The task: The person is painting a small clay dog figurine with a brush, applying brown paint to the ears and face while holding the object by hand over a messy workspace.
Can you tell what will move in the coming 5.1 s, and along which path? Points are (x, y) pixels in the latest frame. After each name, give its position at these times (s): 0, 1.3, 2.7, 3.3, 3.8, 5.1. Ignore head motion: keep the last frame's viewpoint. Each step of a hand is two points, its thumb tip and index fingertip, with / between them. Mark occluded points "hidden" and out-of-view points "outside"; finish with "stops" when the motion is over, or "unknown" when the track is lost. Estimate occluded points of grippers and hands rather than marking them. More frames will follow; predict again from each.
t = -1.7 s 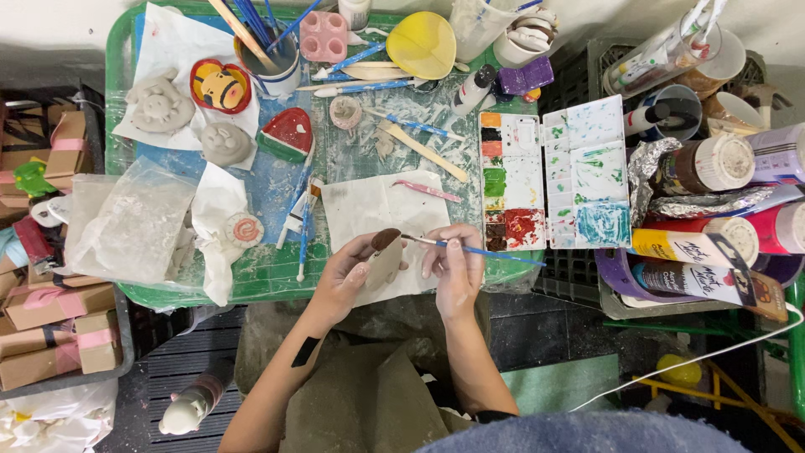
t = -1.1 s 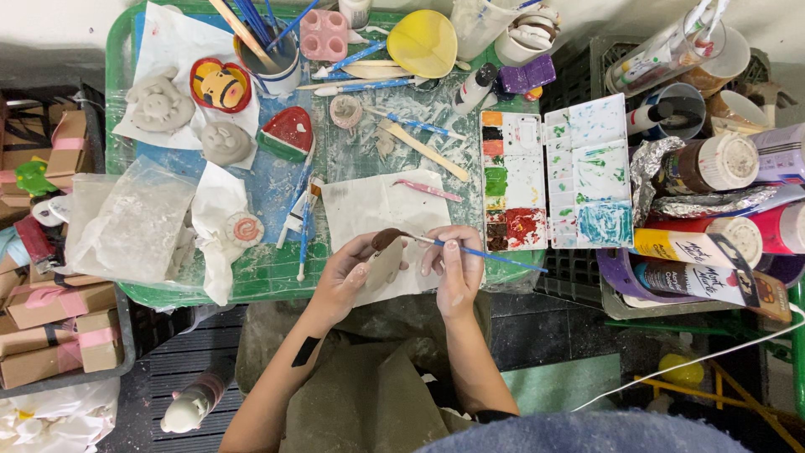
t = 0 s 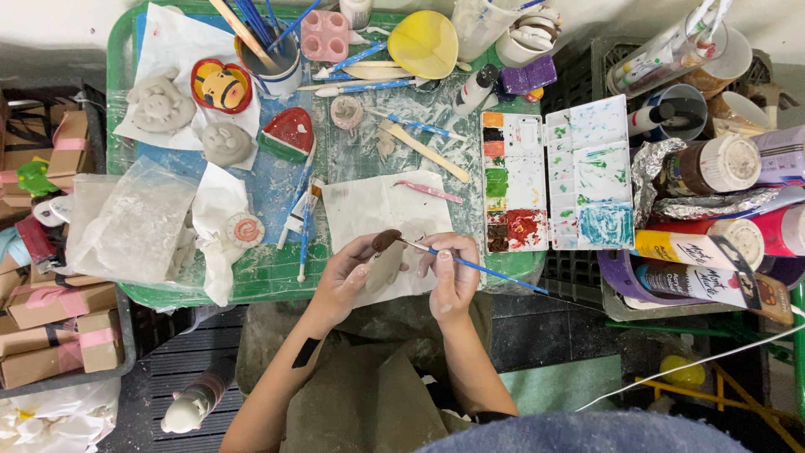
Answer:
gray clay dog figurine with brown ears: (386, 258) (382, 259) (384, 239) stops
thin blue paintbrush: (473, 266) (482, 257) (537, 287) (571, 256) (577, 261) (405, 198)
left hand: (366, 268)/(390, 237) (364, 278)/(389, 238) (386, 274)/(340, 208) (371, 260)/(348, 223) (376, 259)/(347, 224) (383, 263)/(342, 226)
right hand: (446, 253)/(439, 247) (461, 242)/(458, 236) (515, 261)/(519, 260) (537, 248)/(537, 249) (541, 247)/(540, 247) (384, 204)/(381, 209)

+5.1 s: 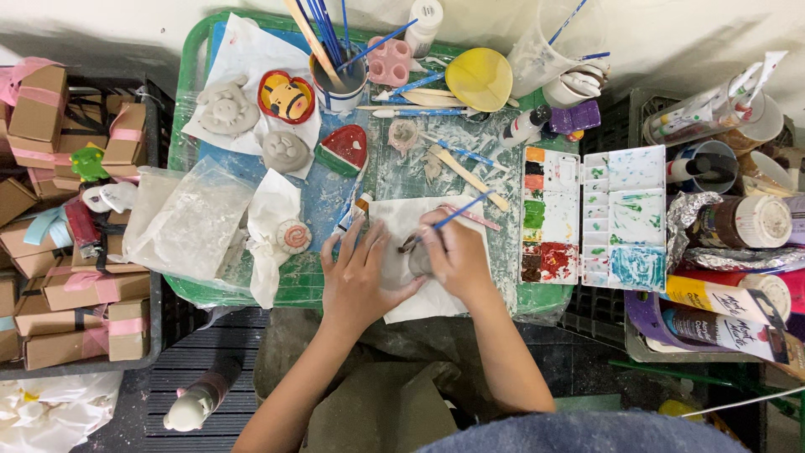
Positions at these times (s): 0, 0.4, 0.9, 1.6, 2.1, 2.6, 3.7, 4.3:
thin blue paintbrush: (450, 218) (462, 212) (465, 212) (463, 199) (483, 199) (430, 187) (454, 230) (458, 245)
right hand: (430, 221)/(425, 226) (442, 218)/(440, 218) (442, 214)/(439, 217) (435, 208)/(438, 209) (453, 199)/(453, 203) (405, 206)/(413, 207) (434, 226)/(434, 225) (427, 244)/(429, 243)

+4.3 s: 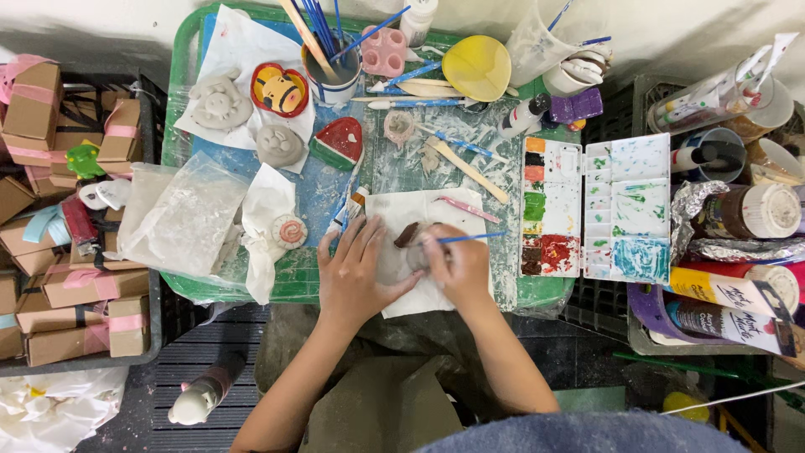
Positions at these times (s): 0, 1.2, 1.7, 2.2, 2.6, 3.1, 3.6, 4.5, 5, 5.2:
thin blue paintbrush: (455, 239) (560, 247) (627, 313) (606, 309) (605, 309) (614, 310) (600, 285) (465, 193) (469, 192) (476, 191)
left hand: (416, 272)/(380, 232) (414, 270)/(381, 234) (404, 274)/(388, 246) (397, 295)/(389, 285) (402, 319)/(400, 283) (409, 329)/(404, 332) (396, 255)/(384, 218) (409, 279)/(385, 221) stops
right hand: (423, 239)/(426, 238) (556, 238)/(549, 237) (601, 286)/(595, 283) (583, 287)/(577, 285) (585, 288)/(579, 285) (590, 291)/(583, 288) (571, 272)/(568, 271) (441, 200)/(438, 200) (444, 194)/(439, 200) (452, 190)/(444, 196)

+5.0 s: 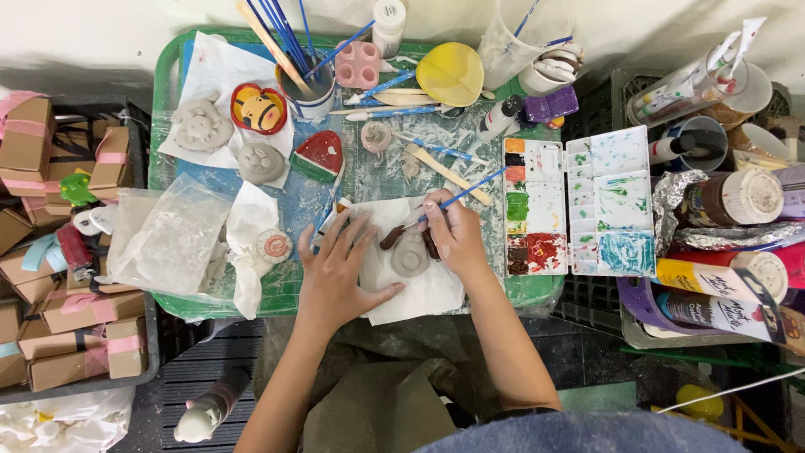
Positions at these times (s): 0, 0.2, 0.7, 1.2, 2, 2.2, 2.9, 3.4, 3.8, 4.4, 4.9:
thin blue paintbrush: (453, 199) (460, 197) (448, 197) (433, 213) (429, 233) (439, 235) (429, 245) (428, 249) (414, 257) (415, 265) (446, 240)
right hand: (428, 203)/(424, 208) (436, 198)/(429, 205) (425, 205)/(418, 218) (409, 224)/(405, 232) (399, 238)/(399, 239) (405, 238)/(404, 242) (403, 244)/(403, 243) (397, 247)/(399, 245) (391, 253)/(394, 250) (384, 254)/(389, 250) (413, 235)/(410, 235)

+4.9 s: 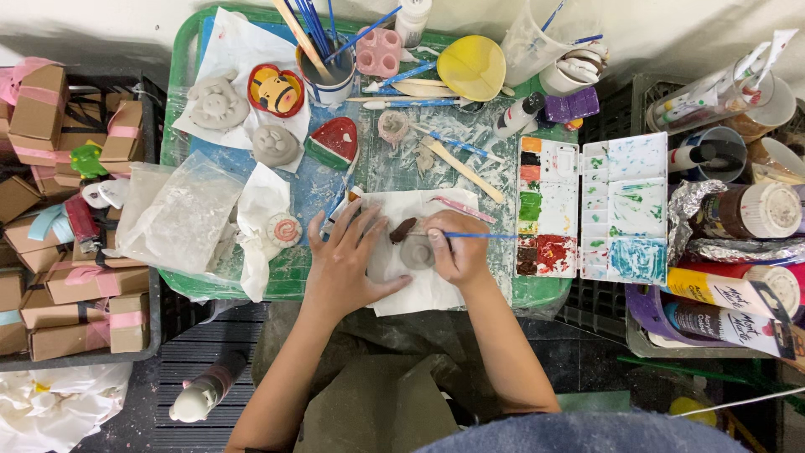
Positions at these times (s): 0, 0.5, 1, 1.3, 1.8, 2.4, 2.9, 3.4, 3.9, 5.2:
thin blue paintbrush: (462, 235) (449, 227) (469, 226) (452, 227) (462, 214) (452, 218) (445, 224) (461, 218) (473, 208) (472, 203)
right hand: (428, 228)/(426, 228) (419, 229)/(416, 233) (439, 219)/(432, 227) (420, 227)/(422, 227) (423, 223)/(427, 223) (418, 227)/(421, 224) (414, 231)/(417, 227) (427, 221)/(430, 222) (438, 209)/(440, 211) (437, 206)/(438, 208)

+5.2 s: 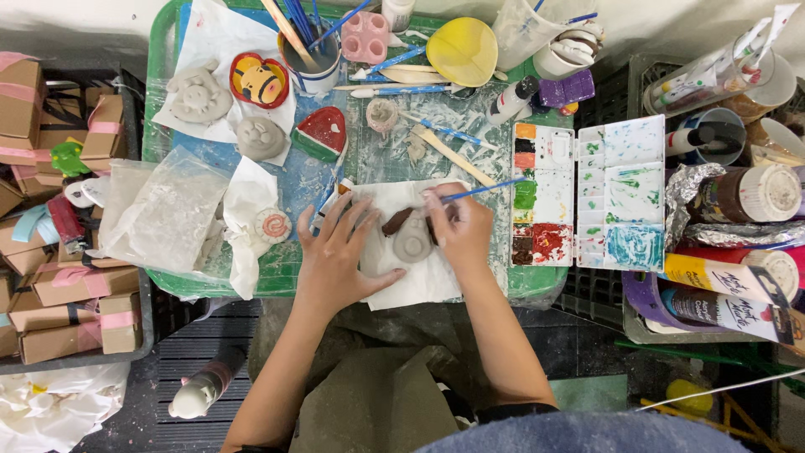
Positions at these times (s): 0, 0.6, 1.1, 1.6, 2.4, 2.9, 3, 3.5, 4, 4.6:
thin blue paintbrush: (465, 194) (470, 189) (467, 194) (471, 194) (454, 201) (457, 197) (459, 195) (453, 201) (572, 224) (605, 265)
right hand: (430, 198)/(432, 200) (438, 189)/(430, 194) (441, 196)/(431, 202) (443, 192)/(433, 197) (420, 211)/(419, 213) (424, 204)/(421, 206) (426, 202)/(422, 204) (424, 206)/(420, 209) (533, 211)/(538, 207) (570, 252)/(570, 256)

